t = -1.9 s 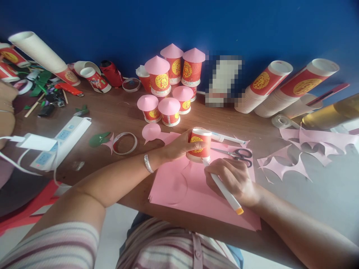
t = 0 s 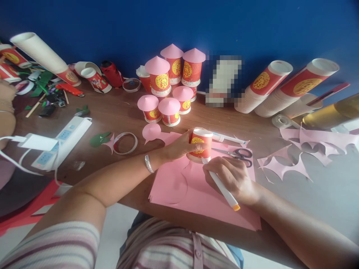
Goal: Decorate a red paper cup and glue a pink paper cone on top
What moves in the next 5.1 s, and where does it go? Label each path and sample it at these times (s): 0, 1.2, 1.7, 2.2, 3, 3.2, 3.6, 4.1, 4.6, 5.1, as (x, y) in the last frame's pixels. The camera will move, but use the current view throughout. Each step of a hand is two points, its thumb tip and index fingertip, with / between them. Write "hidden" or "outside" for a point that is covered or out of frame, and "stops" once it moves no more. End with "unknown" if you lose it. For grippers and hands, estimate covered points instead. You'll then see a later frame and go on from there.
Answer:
white marker with orange end: (222, 188) (224, 183) (224, 185) (224, 185) (224, 185) (224, 186) (223, 188) (223, 189) (222, 189) (222, 202)
right hand: (210, 166)/(207, 173) (213, 163)/(208, 170) (212, 162)/(207, 169) (212, 163)/(208, 170) (214, 162)/(211, 172) (214, 164)/(210, 172) (213, 165)/(209, 173) (212, 165)/(209, 174) (212, 167)/(208, 175) (207, 181)/(203, 185)

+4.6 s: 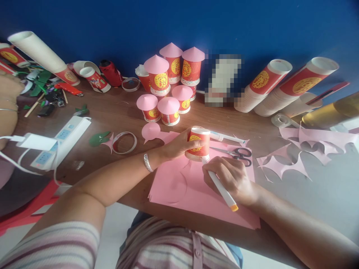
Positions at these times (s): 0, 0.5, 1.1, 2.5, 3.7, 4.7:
white marker with orange end: (221, 188) (221, 201) (215, 196) (212, 194) (218, 159) (215, 154)
left hand: (212, 143)/(201, 144) (211, 142)/(202, 142) (204, 135)/(207, 134) (200, 132)/(203, 132) (198, 133)/(206, 126) (199, 131)/(205, 126)
right hand: (212, 166)/(207, 174) (206, 180)/(202, 184) (203, 179)/(200, 184) (200, 179)/(196, 181) (209, 153)/(203, 150) (204, 152)/(203, 149)

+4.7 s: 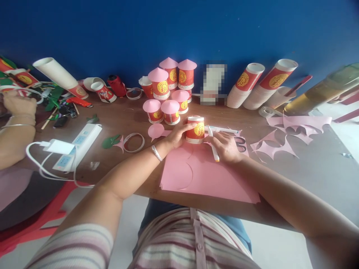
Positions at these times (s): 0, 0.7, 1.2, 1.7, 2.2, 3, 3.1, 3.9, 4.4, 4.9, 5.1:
red paper cup with gold emblem: (195, 130) (194, 130) (198, 135) (200, 142) stops
white marker with orange end: (213, 143) (220, 136) (223, 129) (225, 129) (226, 130) (221, 127) (224, 128) (223, 123) (219, 124) (216, 126) (215, 128)
left hand: (198, 123)/(202, 120) (194, 125)/(200, 120) (199, 136)/(203, 122) (197, 120)/(192, 125) (196, 121)/(190, 124) (194, 128)/(194, 125) (193, 129)/(192, 129) (198, 126)/(196, 127) (198, 130)/(197, 130) (197, 130)/(196, 130) (195, 131)/(196, 133)
right hand: (204, 142)/(203, 141) (213, 133)/(209, 132) (218, 128)/(215, 125) (225, 128)/(218, 124) (223, 130)/(217, 126) (211, 123)/(206, 120) (213, 121)/(208, 122) (208, 123)/(211, 125) (208, 123)/(208, 123) (210, 123)/(211, 128) (210, 128)/(210, 129)

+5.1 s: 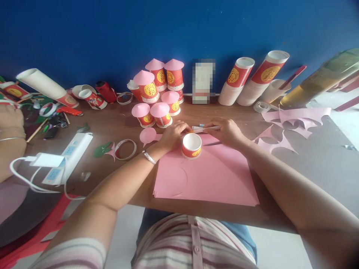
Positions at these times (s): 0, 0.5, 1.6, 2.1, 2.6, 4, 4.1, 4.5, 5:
red paper cup with gold emblem: (191, 146) (191, 146) (191, 146) (191, 146) (191, 146) (182, 130) (183, 131) stops
white marker with orange end: (209, 129) (203, 133) (208, 136) hidden hidden (204, 130) stops
white marker with green end: (202, 130) (202, 130) (202, 130) (205, 133) (206, 130) (201, 156) (203, 161) (202, 162) (203, 158)
left hand: (189, 133)/(189, 135) (187, 134)/(190, 135) (191, 132)/(195, 131) (190, 134)/(193, 134) (190, 134)/(193, 131) (187, 123)/(191, 128) stops
right hand: (204, 129)/(204, 129) (204, 131)/(204, 130) (205, 130)/(204, 131) (206, 133)/(204, 126) (208, 130)/(207, 125) (197, 159)/(188, 147) (194, 158)/(189, 153) (196, 153)/(193, 156) (197, 148)/(194, 151)

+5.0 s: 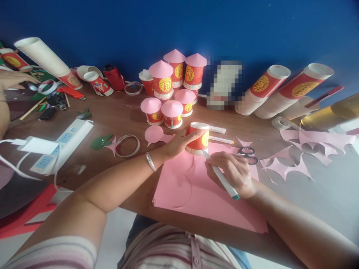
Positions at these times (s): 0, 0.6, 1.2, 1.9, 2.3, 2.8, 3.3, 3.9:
left hand: (203, 130)/(207, 134) (206, 131)/(205, 138) (206, 135)/(205, 139) stops
right hand: (210, 160)/(207, 164) (209, 163)/(205, 168) (209, 163)/(205, 168) (207, 162)/(204, 166) (208, 166)/(202, 165) (204, 165)/(206, 167) (209, 161)/(209, 164) (208, 160)/(209, 166)

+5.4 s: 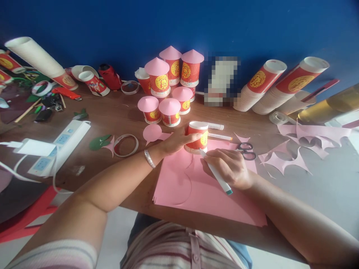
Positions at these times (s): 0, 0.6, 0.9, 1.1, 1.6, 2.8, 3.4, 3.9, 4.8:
white marker with green end: (217, 173) (216, 174) (215, 175) (217, 176) (217, 175) (217, 175) (216, 174) (215, 174) (211, 180)
right hand: (206, 157)/(205, 164) (206, 157)/(205, 163) (205, 158)/(206, 165) (206, 158)/(206, 165) (207, 158)/(207, 166) (207, 157)/(207, 165) (206, 157)/(206, 164) (206, 157)/(206, 164) (200, 164)/(202, 172)

